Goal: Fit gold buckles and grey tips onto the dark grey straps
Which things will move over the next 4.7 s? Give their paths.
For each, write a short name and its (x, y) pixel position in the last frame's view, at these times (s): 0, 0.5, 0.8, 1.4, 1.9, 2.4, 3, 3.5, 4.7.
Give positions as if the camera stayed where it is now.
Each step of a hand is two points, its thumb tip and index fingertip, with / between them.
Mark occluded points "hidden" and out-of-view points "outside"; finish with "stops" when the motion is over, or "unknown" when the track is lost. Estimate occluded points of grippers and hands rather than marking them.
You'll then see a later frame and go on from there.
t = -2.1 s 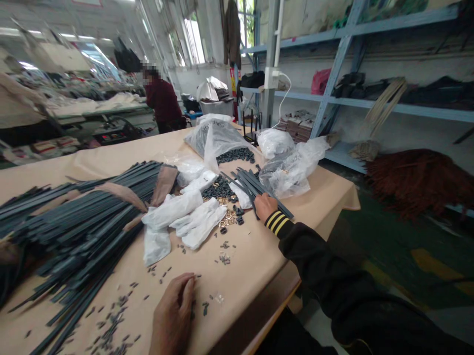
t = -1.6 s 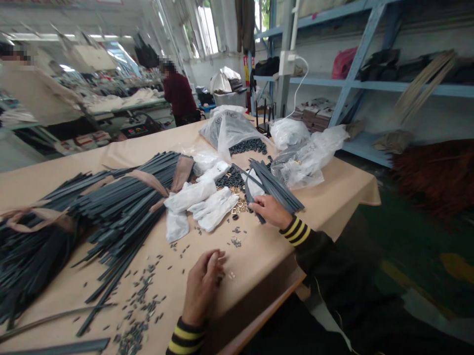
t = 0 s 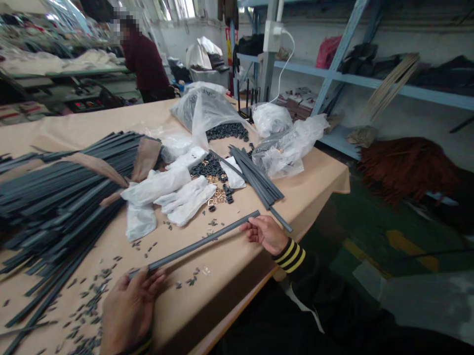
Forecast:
dark grey strap: (199, 244) (261, 274) (261, 282) (248, 251) (250, 256) (261, 270) (259, 270) (252, 271) (266, 261)
left hand: (152, 267)/(144, 271) (205, 260)/(207, 262) (197, 253)/(197, 257) (185, 254)/(183, 254) (188, 253)/(186, 254) (188, 256)/(189, 256) (191, 253)/(191, 255) (196, 252)/(190, 247) (217, 208)/(216, 210)
right hand: (248, 218)/(247, 227) (212, 245)/(217, 247) (208, 264)/(210, 270) (225, 255)/(220, 252) (220, 251)/(211, 260) (213, 260)/(215, 272) (212, 263)/(209, 270) (202, 257)/(203, 259) (231, 220)/(230, 222)

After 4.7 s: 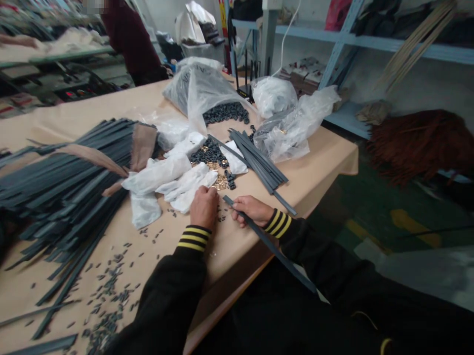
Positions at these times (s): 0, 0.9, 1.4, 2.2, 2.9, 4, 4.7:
dark grey strap: (268, 243) (262, 244) (252, 256) (238, 249) (226, 243) (257, 233) (253, 255)
small grey loop tip: hidden (198, 232) (194, 235) hidden hidden (236, 183) (218, 220)
gold buckle: hidden hidden hidden hidden hidden (222, 183) (209, 228)
left hand: (217, 193)/(217, 196) (200, 229)/(197, 231) (194, 240)/(191, 237) (205, 236)/(208, 234) unknown
right hand: (232, 205)/(231, 207) (226, 216)/(222, 215) (210, 236)/(211, 244) (210, 244)/(216, 250) (209, 220)/(213, 231) (234, 203)/(234, 204) (211, 235)/(214, 239)

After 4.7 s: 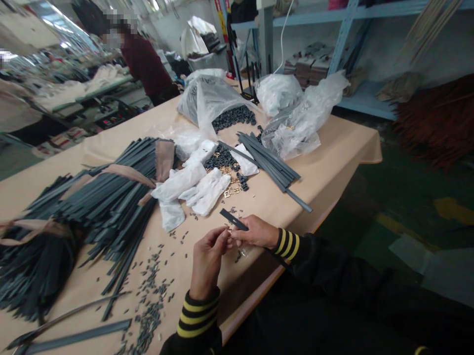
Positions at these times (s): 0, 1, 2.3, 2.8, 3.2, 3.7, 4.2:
dark grey strap: (271, 252) (267, 251) (254, 248) (250, 251) (251, 250) (237, 263) (238, 260)
gold buckle: (229, 229) (234, 244) (236, 250) (236, 250) (237, 250) (236, 255) hidden
left hand: (229, 233)/(229, 229) (232, 246)/(231, 239) (230, 246)/(234, 248) unknown
right hand: (230, 235)/(234, 239) (238, 246)/(237, 246) (237, 248)/(238, 249) (238, 251)/(240, 245) (236, 252)/(242, 250) (236, 258)/(241, 256) (239, 263)/(242, 263)

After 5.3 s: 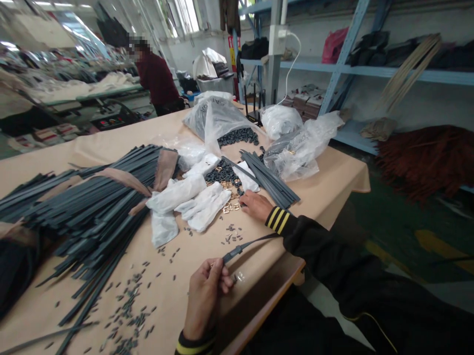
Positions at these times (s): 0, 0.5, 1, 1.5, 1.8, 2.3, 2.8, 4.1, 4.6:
dark grey strap: (253, 242) (249, 231) (249, 229) (248, 228) (247, 229) (251, 242) (246, 267) (183, 275) (135, 303)
small grey loop tip: (239, 249) (230, 245) (224, 258) (230, 256) (234, 255) (240, 252) (234, 267) (126, 293) hidden
left hand: (223, 259)/(225, 270) (216, 260)/(217, 266) (218, 264)/(220, 272) (217, 263)/(223, 270) (225, 267)/(227, 265) (227, 267)/(226, 272) (233, 269)/(231, 274) (131, 292)/(135, 288) unknown
right hand: (243, 207)/(241, 205) (234, 238)/(225, 241) (228, 256)/(223, 258) (221, 268)/(218, 265) (223, 267)/(221, 266) (235, 246)/(237, 242) (239, 271)/(250, 278) (227, 269)/(229, 277) (260, 183)/(258, 182)

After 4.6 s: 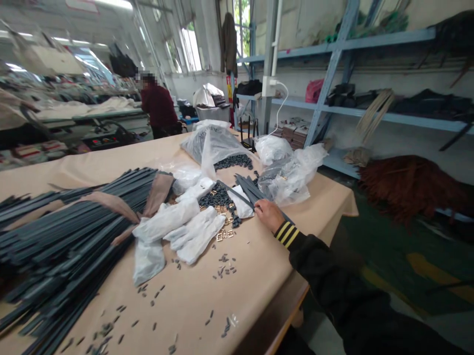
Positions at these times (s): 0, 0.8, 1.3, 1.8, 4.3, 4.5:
dark grey strap: (242, 198) (189, 303) (235, 310) (239, 304) outside outside
right hand: (256, 209)/(254, 209) (230, 294)/(230, 295) (247, 307)/(248, 305) (239, 312)/(226, 301) (191, 336)/(198, 337) (193, 334)/(199, 334)

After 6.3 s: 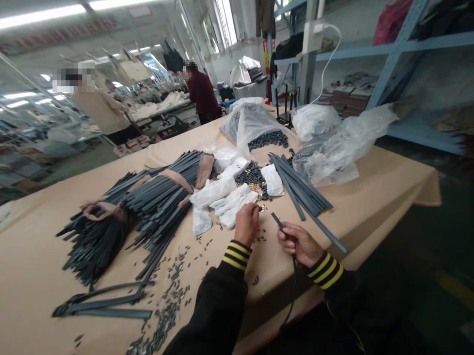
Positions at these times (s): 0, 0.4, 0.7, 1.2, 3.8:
dark grey strap: (294, 262) (268, 271) (263, 279) (252, 281) hidden
small grey loop tip: (258, 208) (227, 262) (223, 268) (228, 280) hidden
left hand: (260, 210)/(262, 212) (228, 261)/(228, 261) (225, 267)/(225, 266) (224, 275)/(232, 273) (225, 276)/(230, 291)
right hand: (283, 229)/(282, 229) (241, 260)/(244, 265) (241, 270)/(244, 275) (241, 278)/(248, 285) (235, 293)/(240, 297)

